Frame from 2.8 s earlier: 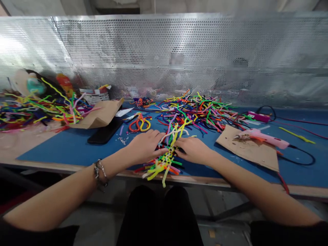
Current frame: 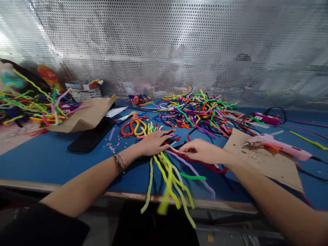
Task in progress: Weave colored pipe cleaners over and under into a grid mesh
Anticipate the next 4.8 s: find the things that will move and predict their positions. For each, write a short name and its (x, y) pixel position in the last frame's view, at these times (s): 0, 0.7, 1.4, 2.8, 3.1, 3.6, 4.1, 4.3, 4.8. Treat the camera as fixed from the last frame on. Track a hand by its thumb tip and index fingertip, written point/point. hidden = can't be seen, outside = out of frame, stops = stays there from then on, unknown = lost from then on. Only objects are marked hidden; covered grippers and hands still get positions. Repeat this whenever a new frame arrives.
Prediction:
woven multicolored pipe cleaner mesh: (162, 152) (165, 154) hidden (155, 160) (159, 160) (158, 161) (160, 162) (160, 162) (160, 159)
right hand: (185, 155)/(179, 160) (191, 160)/(192, 161) (206, 175)/(205, 178) (169, 156)/(163, 153) (170, 154)/(163, 146) (168, 154)/(163, 149) (171, 155)/(166, 152) (170, 154)/(167, 152) (173, 152)/(168, 153)

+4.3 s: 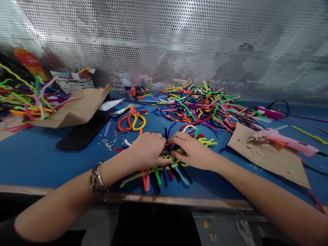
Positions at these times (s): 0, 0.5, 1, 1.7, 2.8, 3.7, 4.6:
woven multicolored pipe cleaner mesh: (161, 159) (162, 156) (164, 152) (165, 154) stops
left hand: (170, 161)/(160, 150) (165, 157)/(160, 148) (167, 156)/(165, 150) (167, 155)/(172, 146) (176, 168)/(175, 141) (174, 165)/(175, 146) (181, 167)/(176, 140)
right hand: (173, 151)/(169, 149) (176, 149)/(171, 150) (176, 144)/(174, 146) (183, 143)/(176, 148) (182, 140)/(176, 142) (181, 146)/(180, 147) (189, 148)/(182, 149)

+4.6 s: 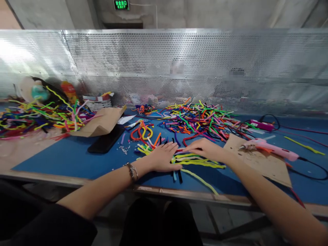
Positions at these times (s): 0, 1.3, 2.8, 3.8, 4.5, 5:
left hand: (181, 168)/(177, 147) (182, 171)/(178, 147) (180, 170)/(177, 148) (184, 169)/(175, 149) (177, 161)/(174, 147) (176, 154)/(176, 147)
right hand: (187, 152)/(182, 154) (189, 143)/(186, 146) (180, 140)/(177, 144) (142, 137)/(137, 143) (188, 139)/(191, 145) (188, 152)/(187, 155)

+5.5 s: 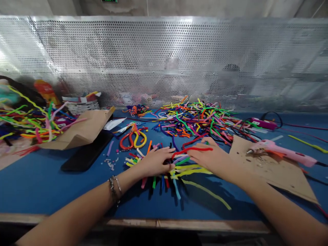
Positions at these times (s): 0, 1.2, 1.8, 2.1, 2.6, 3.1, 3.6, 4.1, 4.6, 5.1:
left hand: (173, 167)/(176, 160) (174, 167)/(176, 158) (175, 169)/(173, 149) (175, 168)/(170, 149) (170, 173)/(166, 159) (171, 169)/(163, 162) (168, 166)/(165, 160) stops
right hand: (193, 154)/(190, 159) (169, 153)/(163, 158) (199, 138)/(199, 129) (202, 144)/(207, 151) (183, 165)/(180, 170) (183, 164)/(183, 171) (182, 169)/(180, 175) (182, 168)/(179, 173) (185, 161)/(180, 165) (184, 171)/(180, 165)

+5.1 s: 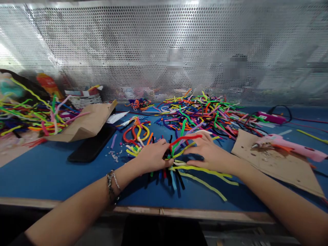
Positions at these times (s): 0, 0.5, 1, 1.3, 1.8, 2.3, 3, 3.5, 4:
right hand: (186, 163)/(182, 158) (190, 164)/(187, 171) (186, 167)/(188, 170) (184, 163)/(181, 165) (184, 165)/(180, 166) (183, 162)/(183, 170) (189, 164)/(190, 165) (187, 155)/(183, 155) unknown

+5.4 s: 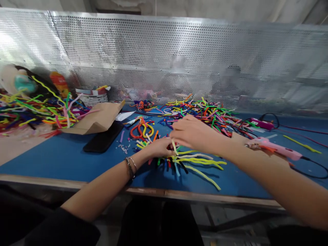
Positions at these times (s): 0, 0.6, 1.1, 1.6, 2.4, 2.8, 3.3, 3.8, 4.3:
left hand: (177, 153)/(177, 149) (172, 157)/(171, 151) (175, 157)/(172, 155) (176, 158)/(172, 156) stops
right hand: (171, 140)/(172, 140) (186, 160)/(184, 164) unknown

